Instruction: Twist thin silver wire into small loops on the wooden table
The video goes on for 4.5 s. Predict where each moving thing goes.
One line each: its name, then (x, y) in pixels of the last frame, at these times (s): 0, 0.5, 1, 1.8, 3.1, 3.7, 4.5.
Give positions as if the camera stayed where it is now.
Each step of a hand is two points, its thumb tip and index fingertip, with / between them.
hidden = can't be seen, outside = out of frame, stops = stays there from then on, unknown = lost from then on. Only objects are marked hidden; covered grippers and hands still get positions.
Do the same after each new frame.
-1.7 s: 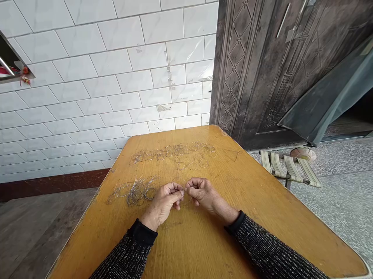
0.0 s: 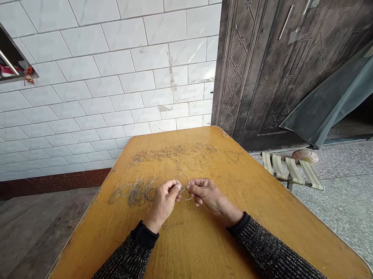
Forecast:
thin silver wire piece: (186, 190) (186, 194) (185, 200) (185, 194) (183, 192) (185, 189) (183, 187)
right hand: (185, 186)/(191, 192) (186, 190)/(192, 195) (184, 196)/(190, 200) (185, 187)/(188, 193) (185, 185)/(187, 189) stops

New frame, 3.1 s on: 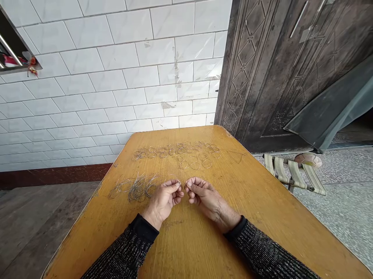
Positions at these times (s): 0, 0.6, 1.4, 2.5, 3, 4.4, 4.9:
thin silver wire piece: (184, 190) (186, 187) (184, 186) (191, 196) (193, 194) stops
left hand: (181, 185)/(179, 185) (182, 185)/(180, 185) (184, 185)/(182, 182) (194, 203)/(191, 204) (192, 202)/(190, 202) (192, 195)/(188, 196) (193, 196)/(188, 197)
right hand: (187, 183)/(189, 188) (188, 181)/(189, 186) (189, 182)/(190, 184) (190, 182)/(195, 188) (191, 179)/(197, 187) (195, 180)/(201, 182) (192, 183)/(199, 184)

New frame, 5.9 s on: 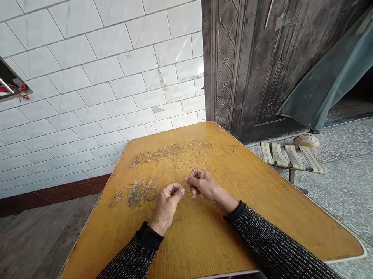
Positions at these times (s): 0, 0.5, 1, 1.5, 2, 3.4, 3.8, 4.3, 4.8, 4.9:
thin silver wire piece: (185, 186) (185, 184) (185, 181) (184, 185) (178, 185) (219, 162) (215, 164) stops
thin silver wire piece: hidden hidden hidden hidden hidden hidden (188, 192) (188, 192) (166, 204) (169, 198)
left hand: (184, 190)/(183, 195) (183, 186)/(182, 189) (175, 180)/(183, 183) (183, 189)/(186, 188) (177, 184)/(177, 184) (178, 186)/(179, 183) (171, 186)/(175, 183) (144, 186)/(149, 183) (149, 187)/(154, 185) (152, 185)/(157, 181)
right hand: (185, 180)/(191, 182) (184, 175)/(189, 178) (188, 171)/(193, 179) (187, 170)/(191, 180) (179, 186)/(185, 191) (223, 162)/(222, 164) (217, 160)/(216, 161) (175, 201)/(174, 201) (173, 202)/(172, 206) (176, 196)/(176, 200)

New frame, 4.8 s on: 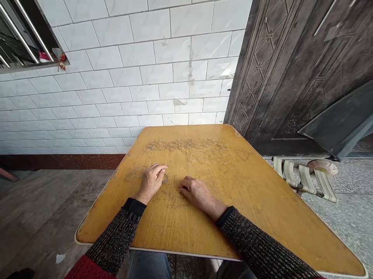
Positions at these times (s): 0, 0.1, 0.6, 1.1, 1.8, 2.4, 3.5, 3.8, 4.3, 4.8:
thin silver wire piece: (178, 188) (182, 184) (197, 172) (195, 172) (196, 169) (197, 170) (195, 164) (195, 166) (200, 173) (200, 180)
left hand: (164, 171)/(168, 170) (168, 169)/(171, 167) (196, 175)/(197, 175) (191, 171)/(191, 172) (189, 169)/(188, 171) (186, 167)/(184, 169) (188, 168)/(189, 167) (188, 168)/(190, 167) (194, 173)/(196, 174) (194, 173)/(193, 181)
right hand: (182, 189)/(181, 192) (186, 184)/(185, 187) (199, 172)/(197, 175) (198, 169)/(199, 172) (201, 165)/(202, 171) (206, 164)/(205, 166) (199, 168)/(197, 169) (198, 167)/(197, 171) (198, 169)/(199, 174) (194, 172)/(196, 176)

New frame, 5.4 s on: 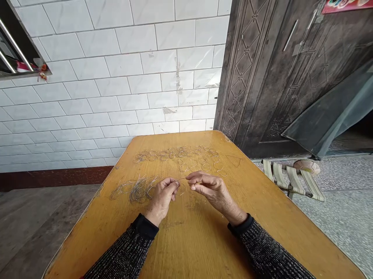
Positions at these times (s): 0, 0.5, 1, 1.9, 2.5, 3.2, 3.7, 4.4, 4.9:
thin silver wire piece: (183, 187) (189, 193) (188, 186) (186, 183) (188, 186) (187, 190) (189, 194) (186, 189) (187, 189)
left hand: (180, 183)/(178, 188) (186, 189)/(185, 195) (184, 185)/(183, 190) (179, 180)/(177, 182) (184, 182)/(182, 186) (185, 187)/(183, 191) (186, 190)/(184, 195) (182, 184)/(182, 188) (184, 186)/(183, 189)
right hand: (192, 186)/(190, 186) (202, 169)/(199, 172) (201, 170)/(199, 174) (197, 174)/(191, 177) (196, 173)/(193, 170) (196, 185)/(187, 184) (196, 189)/(189, 191) (188, 185)/(189, 185) (190, 181)/(191, 186)

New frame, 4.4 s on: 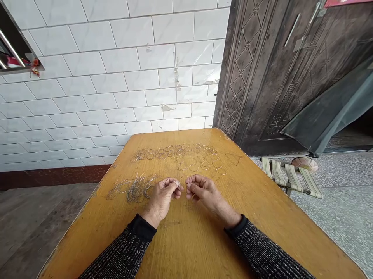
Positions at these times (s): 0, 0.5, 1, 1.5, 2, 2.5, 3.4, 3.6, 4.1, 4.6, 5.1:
left hand: (180, 184)/(180, 187) (182, 185)/(181, 188) (179, 181)/(178, 178) (178, 180)/(180, 179) (179, 181)/(179, 182) (184, 185)/(185, 190) (184, 185)/(183, 187) (183, 184)/(183, 184) (184, 186)/(184, 183) (182, 183)/(184, 188) (183, 187)/(182, 187)
right hand: (186, 184)/(187, 184) (188, 180)/(189, 185) (187, 182)/(187, 186) (184, 187)/(184, 191) (182, 188)/(184, 194) (187, 182)/(185, 185) (187, 180)/(186, 187) (185, 182)/(185, 186) (187, 181)/(187, 185) (188, 180)/(190, 189) (187, 181)/(189, 190)

